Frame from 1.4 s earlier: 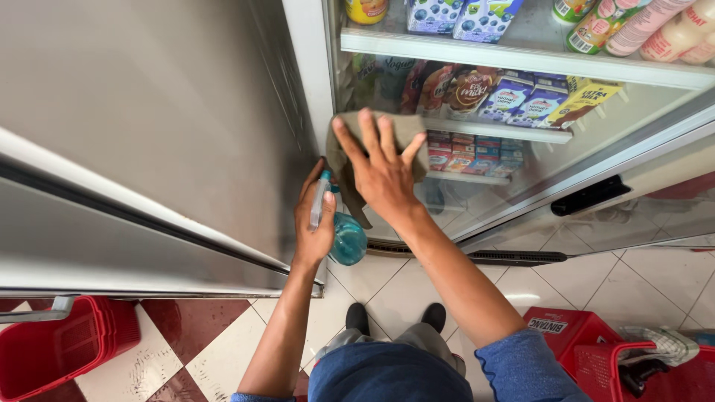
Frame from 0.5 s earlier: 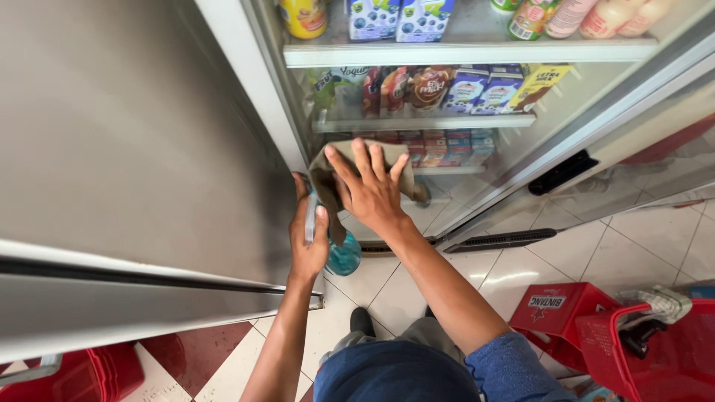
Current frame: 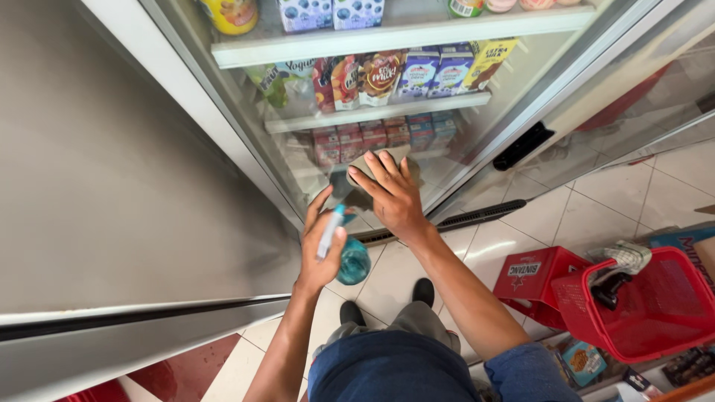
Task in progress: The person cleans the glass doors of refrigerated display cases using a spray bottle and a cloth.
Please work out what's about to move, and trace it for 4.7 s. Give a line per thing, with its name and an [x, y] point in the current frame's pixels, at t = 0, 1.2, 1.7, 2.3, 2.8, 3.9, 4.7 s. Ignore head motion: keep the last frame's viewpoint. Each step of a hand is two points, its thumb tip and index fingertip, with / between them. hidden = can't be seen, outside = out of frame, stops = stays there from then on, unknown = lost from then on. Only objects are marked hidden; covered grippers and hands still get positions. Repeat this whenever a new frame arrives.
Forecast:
teal spray bottle: [349, 254] [345, 313] [327, 312] [342, 319] [325, 339] [352, 320] [341, 305]
olive-grey cleaning cloth: [374, 173] [350, 262] [370, 256] [372, 260] [351, 274] [396, 242] [378, 261]
left hand: [345, 227]/[349, 211] [312, 267]/[332, 248] [348, 276]/[343, 262] [327, 278]/[340, 263] [323, 307]/[339, 292] [381, 301]/[383, 277] [336, 280]/[338, 266]
right hand: [375, 180]/[352, 169] [371, 258]/[358, 262] [389, 249]/[394, 246] [395, 257]/[404, 253] [384, 245]/[370, 251] [414, 254]/[415, 235] [406, 255]/[410, 233]

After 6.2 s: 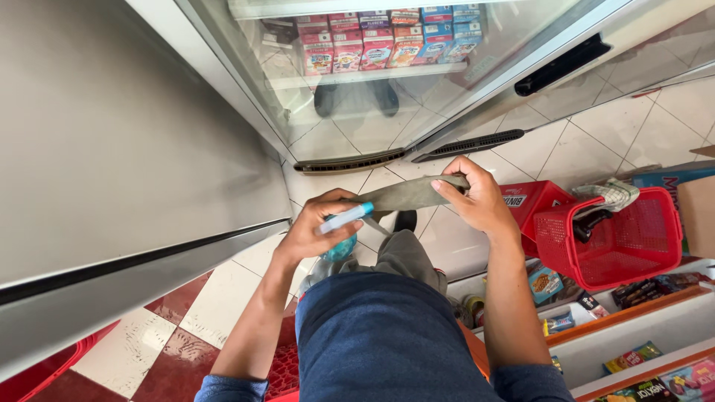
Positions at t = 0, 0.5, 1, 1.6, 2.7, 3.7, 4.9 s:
teal spray bottle: [338, 241] [365, 233] [376, 219] [368, 177] [391, 171] [294, 156] [278, 168]
olive-grey cleaning cloth: [402, 195] [375, 169] [436, 162] [477, 85] [499, 64] [349, 102] [334, 73]
left hand: [360, 228]/[365, 213] [366, 212]/[371, 194] [377, 190]/[393, 174] [379, 160]/[382, 128] [399, 157]/[397, 125] [259, 130]/[258, 100] [238, 140]/[237, 105]
right hand: [435, 185]/[447, 184] [390, 194]/[395, 187] [454, 152]/[460, 145] [428, 95]/[493, 71] [452, 109]/[482, 55] [316, 141]/[301, 110] [291, 116]/[287, 71]

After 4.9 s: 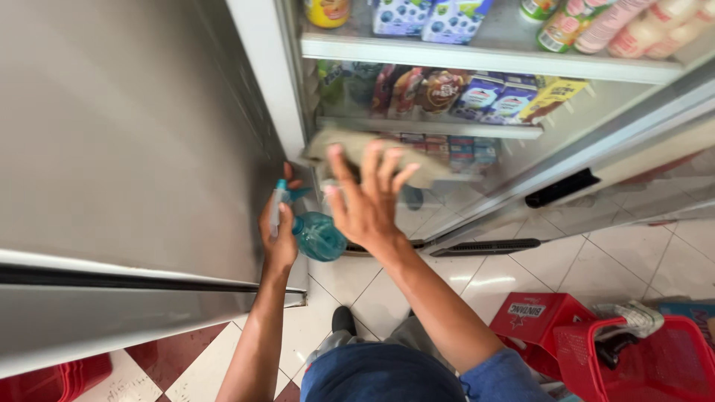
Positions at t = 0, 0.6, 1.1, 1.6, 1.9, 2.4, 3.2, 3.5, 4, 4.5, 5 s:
teal spray bottle: [311, 229] [377, 236] [390, 241] [402, 247] [420, 248] [438, 242] [489, 228] [509, 228] [498, 236] [457, 249] [428, 250]
olive-grey cleaning cloth: [372, 156] [527, 167] [473, 180] [468, 202] [525, 167] [484, 196] [506, 194] [537, 198] [569, 204] [472, 186] [509, 173]
left hand: [283, 202]/[286, 172] [376, 222]/[377, 197] [390, 232]/[388, 208] [402, 234]/[401, 212] [422, 235]/[420, 215] [441, 230]/[437, 209] [485, 212]/[481, 196] [512, 206]/[509, 201] [501, 213]/[494, 220] [451, 226]/[450, 219] [425, 227]/[424, 217]
right hand: [330, 186]/[334, 151] [480, 177]/[531, 168] [439, 205]/[466, 176] [453, 218]/[493, 194] [478, 191]/[516, 160] [451, 213]/[492, 193] [506, 210]/[497, 192] [549, 211]/[544, 195] [593, 219]/[586, 202] [444, 205]/[467, 182] [474, 189]/[513, 171]

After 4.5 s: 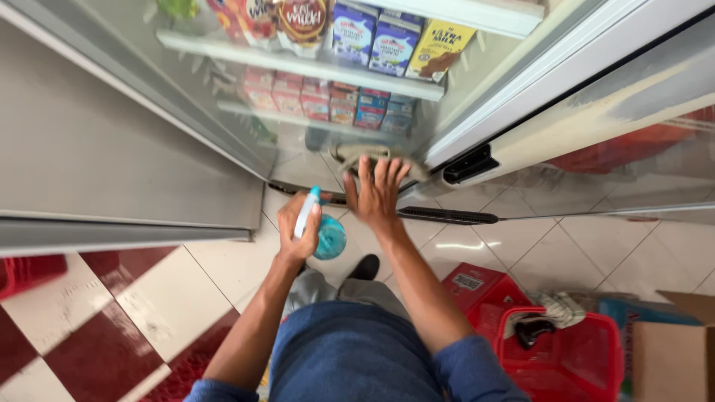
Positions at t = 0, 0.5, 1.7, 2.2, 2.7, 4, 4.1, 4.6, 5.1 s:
teal spray bottle: [323, 230] [287, 225] [144, 181] [137, 165] [124, 173] [142, 174] [145, 174] [165, 182] [183, 185]
olive-grey cleaning cloth: [378, 163] [405, 154] [282, 138] [218, 137] [214, 107] [243, 134] [231, 128] [298, 151] [302, 160]
left hand: [318, 204]/[326, 196] [284, 200]/[295, 189] [127, 145]/[149, 136] [103, 124]/[115, 102] [89, 119]/[122, 118] [116, 130]/[132, 112] [117, 129]/[142, 121] [162, 166]/[172, 148] [178, 170]/[192, 156]
right hand: [346, 180]/[368, 157] [369, 166]/[405, 151] [252, 158]/[274, 125] [205, 162]/[196, 133] [185, 125]/[177, 93] [211, 160]/[223, 124] [193, 152]/[202, 114] [270, 165]/[300, 146] [280, 172]/[299, 152]

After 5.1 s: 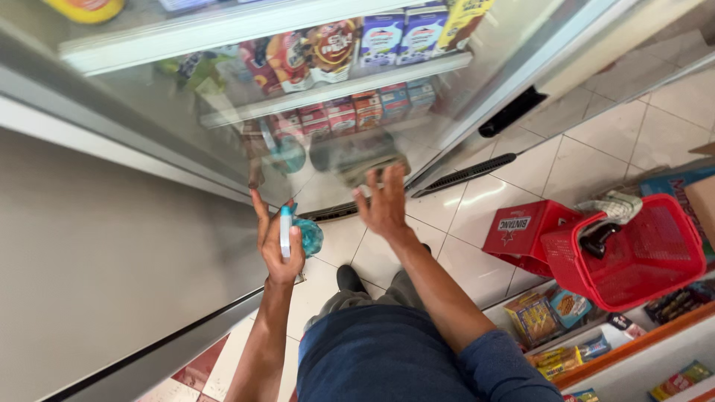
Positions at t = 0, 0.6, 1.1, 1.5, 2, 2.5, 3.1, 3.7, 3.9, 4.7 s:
teal spray bottle: [301, 236] [319, 239] [328, 240] [302, 251] [300, 266] [350, 246] [308, 272] [310, 283] [313, 280] [306, 255]
olive-grey cleaning cloth: [373, 170] [412, 160] [433, 157] [333, 182] [319, 193] [450, 141] [372, 187] [414, 171] [405, 174] [408, 161]
left hand: [294, 224]/[293, 207] [315, 226]/[313, 208] [320, 225]/[319, 210] [288, 235]/[288, 221] [274, 244]/[273, 228] [355, 205]/[352, 214] [294, 237]/[301, 239] [293, 247]/[303, 251] [299, 244]/[308, 247] [289, 226]/[290, 215]
right hand: [354, 190]/[371, 163] [405, 156]/[415, 145] [425, 159]/[430, 160] [308, 221]/[327, 179] [317, 218]/[301, 195] [438, 146]/[473, 130] [375, 175]/[365, 171] [438, 164]/[449, 152] [420, 172]/[439, 159] [396, 172]/[433, 147]

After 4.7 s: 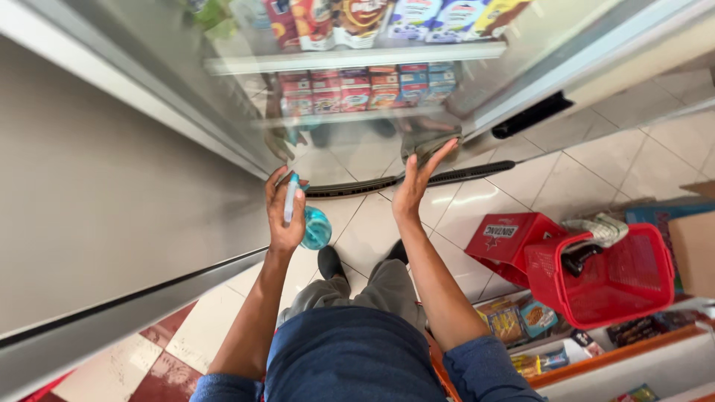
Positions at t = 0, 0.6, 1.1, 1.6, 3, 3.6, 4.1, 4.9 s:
teal spray bottle: [309, 221] [279, 231] [283, 215] [268, 206] [318, 221] [448, 229] [655, 161] outside
olive-grey cleaning cloth: [428, 148] [286, 151] [336, 148] [291, 153] [403, 169] [505, 211] [651, 160] outside
left hand: [299, 189]/[301, 179] [257, 201]/[261, 195] [262, 180]/[261, 168] [242, 170]/[236, 156] [321, 188]/[324, 181] [468, 201]/[473, 197] [685, 128]/[676, 120] outside
right hand: [415, 157]/[454, 140] [286, 191]/[273, 149] [334, 166]/[319, 152] [290, 170]/[264, 159] [404, 183]/[397, 178] [513, 219]/[519, 215] [690, 167]/[667, 139] outside

